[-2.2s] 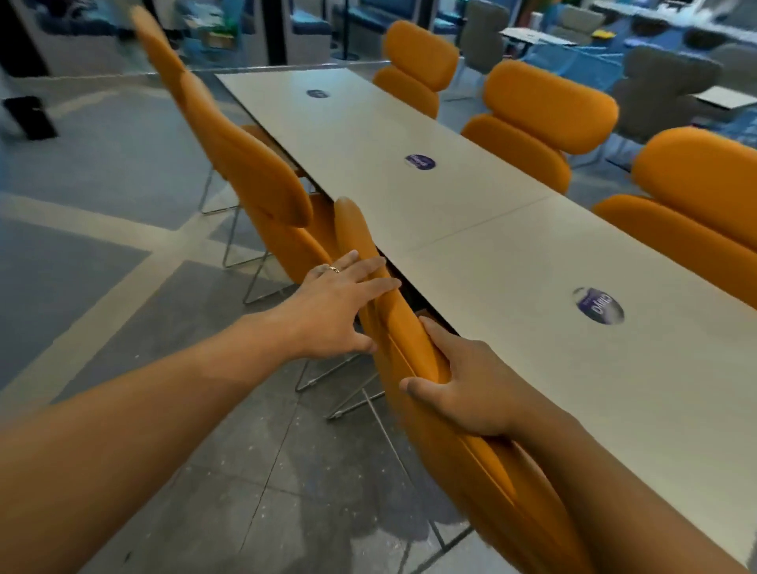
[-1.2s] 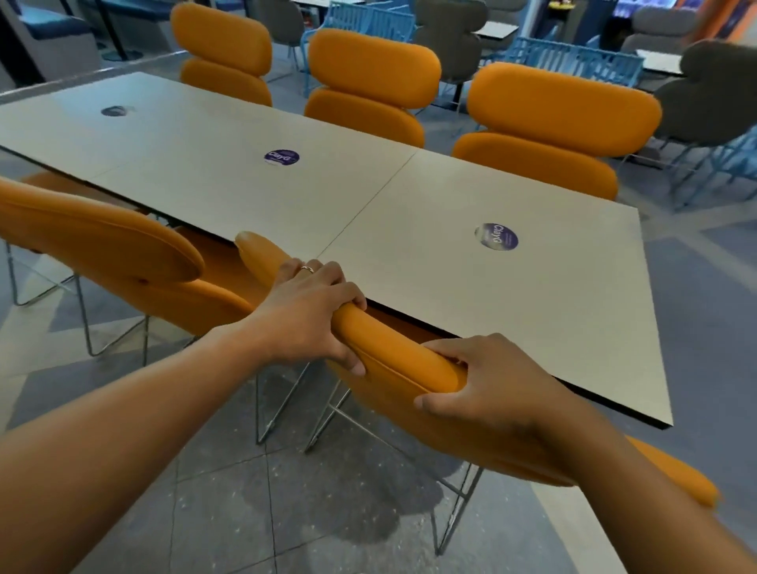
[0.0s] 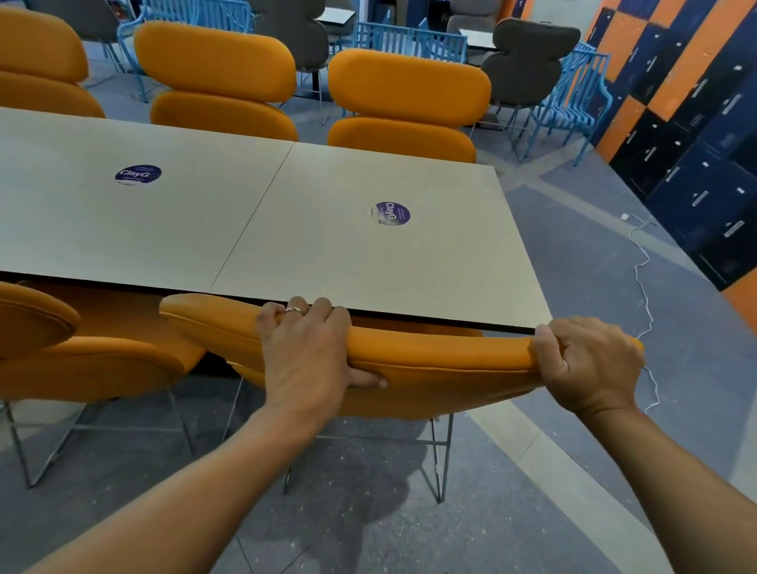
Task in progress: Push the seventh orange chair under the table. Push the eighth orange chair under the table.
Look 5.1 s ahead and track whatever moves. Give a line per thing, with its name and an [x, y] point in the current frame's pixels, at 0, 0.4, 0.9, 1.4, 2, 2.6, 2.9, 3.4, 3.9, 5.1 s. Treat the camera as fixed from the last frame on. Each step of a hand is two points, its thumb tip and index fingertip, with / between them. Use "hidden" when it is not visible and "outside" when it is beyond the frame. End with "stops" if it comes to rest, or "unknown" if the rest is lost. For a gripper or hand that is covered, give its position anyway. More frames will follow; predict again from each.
orange padded chair: [396, 379] [386, 381] [385, 379] [392, 379] [393, 358] stops
orange padded chair: [71, 349] [71, 349] [71, 349] [71, 349] [71, 349] [71, 349] [71, 349] [71, 349] outside outside
left hand: [396, 381]/[341, 340] [382, 390]/[329, 343] [398, 386]/[344, 340] [392, 390]/[349, 328] [363, 382]/[341, 341] outside outside outside outside outside
right hand: [550, 322]/[559, 355] [543, 344]/[554, 382] [553, 333]/[567, 370] [555, 337]/[555, 370] [468, 351]/[460, 341] [59, 486]/[82, 448] outside outside outside outside

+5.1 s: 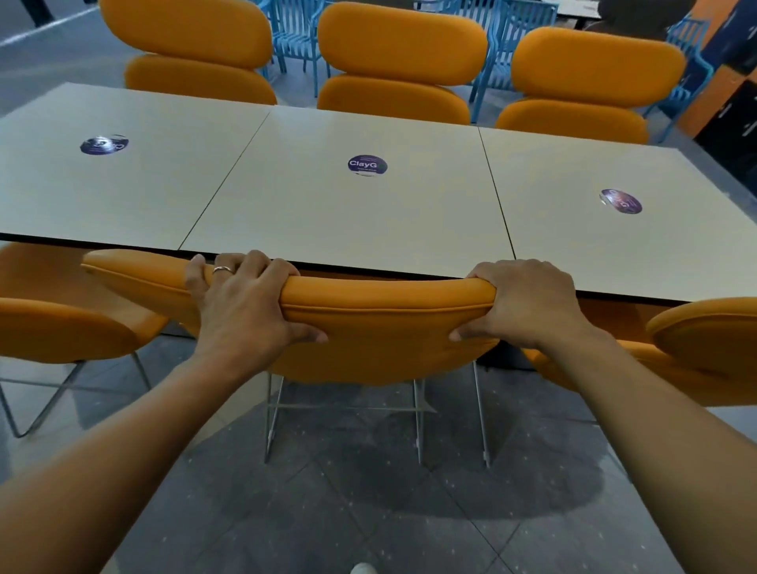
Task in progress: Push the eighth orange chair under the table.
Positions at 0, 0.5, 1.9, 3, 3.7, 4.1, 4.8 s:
orange padded chair: [355, 337] [339, 338] [337, 346] [332, 355] [50, 322] stops
left hand: [329, 328]/[293, 275] [279, 323]/[244, 277] [285, 338]/[241, 303] [282, 348]/[258, 290] [7, 292]/[9, 278] outside outside
right hand: [446, 333]/[467, 291] [392, 339]/[424, 300] [400, 355]/[427, 311] [414, 362]/[435, 301] [165, 278]/[200, 275] outside outside

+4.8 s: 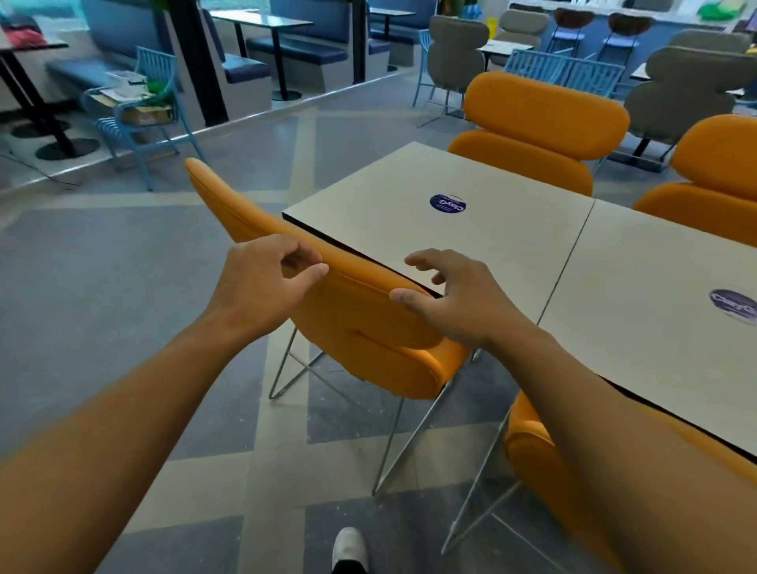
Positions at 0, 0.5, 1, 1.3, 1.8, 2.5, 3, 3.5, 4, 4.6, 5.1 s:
orange padded chair: [355, 314] [355, 314] [314, 298] [321, 303] [336, 306] [347, 318] [360, 324] [362, 327] [360, 328] [364, 333] [375, 338]
left hand: [328, 263]/[322, 258] [318, 207]/[313, 201] [278, 206]/[289, 197] [253, 238]/[277, 202] [272, 248]/[270, 217] [272, 253]/[263, 219] [283, 258]/[282, 227] [282, 260]/[280, 225] [278, 258]/[280, 223] [275, 261]/[283, 224] [234, 183]/[240, 184]
right hand: [391, 287]/[403, 253] [338, 258]/[356, 234] [287, 263]/[330, 235] [285, 264]/[342, 256] [300, 264]/[363, 268] [299, 273]/[365, 284] [312, 275]/[375, 286] [307, 275]/[374, 288] [307, 279]/[368, 287] [304, 275]/[367, 286] [262, 210]/[308, 224]

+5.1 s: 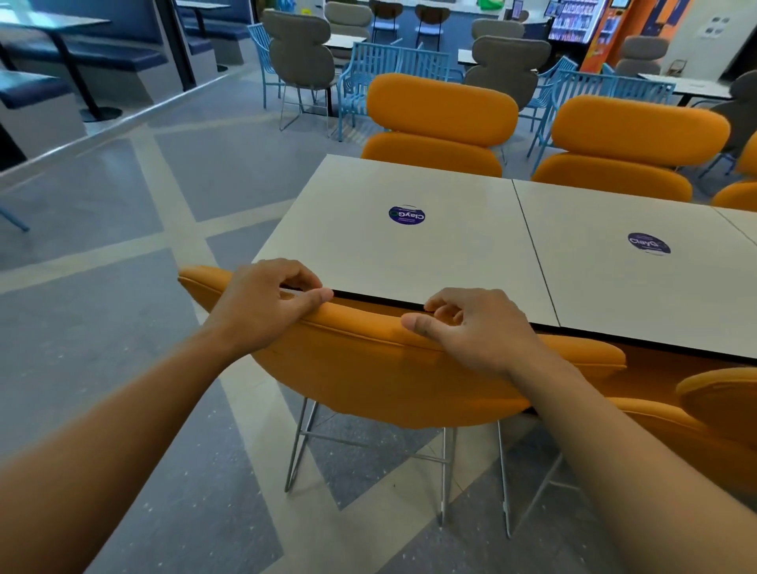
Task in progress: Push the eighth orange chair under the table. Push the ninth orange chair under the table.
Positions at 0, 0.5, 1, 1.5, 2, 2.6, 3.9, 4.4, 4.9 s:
left hand: [333, 289]/[325, 285] [103, 262]/[102, 260] [53, 224]/[55, 221] [152, 168]/[154, 169] [204, 144]/[206, 146] [238, 105]/[240, 107] [346, 73]/[348, 75] [386, 71]/[389, 74] [430, 74]/[433, 76]
right hand: [405, 316]/[421, 306] [233, 249]/[254, 240] [194, 210]/[214, 205] [220, 183]/[233, 184] [244, 155]/[255, 157] [267, 115]/[275, 118] [358, 85]/[364, 89] [397, 71]/[405, 75] [436, 70]/[444, 73]

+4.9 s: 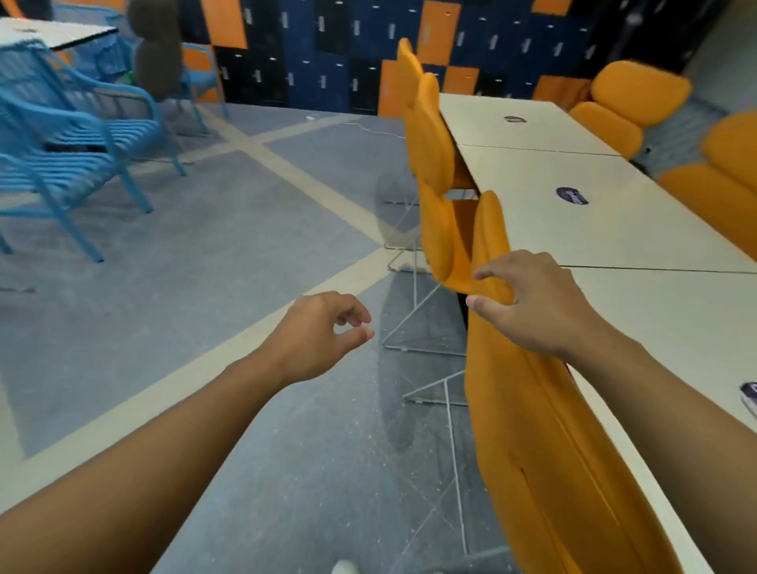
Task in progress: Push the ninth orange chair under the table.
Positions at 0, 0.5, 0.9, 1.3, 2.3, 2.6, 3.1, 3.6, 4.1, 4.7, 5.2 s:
orange padded chair: [544, 426] [544, 426] [506, 406] [519, 416] [507, 428] [504, 437] [523, 450] [520, 442] [522, 434] [518, 437] [523, 443]
left hand: [374, 327]/[371, 321] [476, 261]/[475, 258] [504, 261]/[523, 249] [523, 275]/[528, 286] [489, 336]/[507, 305] [479, 323]/[500, 300] [502, 327]/[526, 307] [497, 324]/[523, 302] [490, 316]/[517, 296] [486, 314]/[524, 292] [497, 316]/[518, 295]
right hand: [463, 294]/[468, 274] [499, 281]/[523, 280] [495, 280]/[518, 306] [501, 339]/[549, 358] [533, 441]/[606, 499] [514, 432]/[576, 489] [543, 432]/[613, 493] [535, 432]/[606, 490] [530, 425]/[599, 481] [524, 419]/[600, 464] [532, 428]/[608, 473]

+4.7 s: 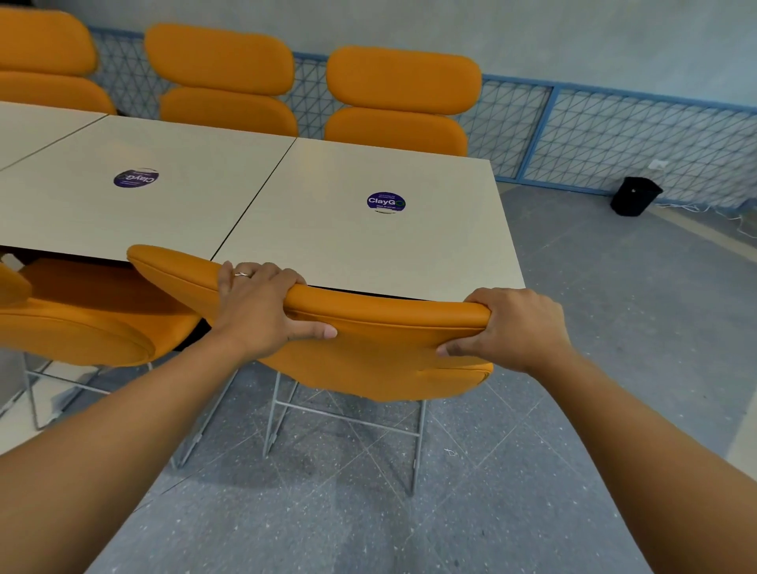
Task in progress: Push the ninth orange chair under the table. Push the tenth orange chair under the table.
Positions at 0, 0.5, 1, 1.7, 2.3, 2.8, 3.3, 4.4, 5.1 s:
orange padded chair: [83, 320] [83, 320] [83, 320] [83, 320] [83, 320] [83, 320] [83, 320] outside outside
left hand: [338, 327]/[305, 283] [342, 319]/[305, 290] [347, 322]/[318, 282] [214, 323]/[209, 297] outside outside outside outside outside
right hand: [434, 341]/[460, 308] [442, 339]/[464, 307] [446, 341]/[468, 305] [308, 314]/[314, 302] [58, 366]/[83, 342] outside outside outside outside

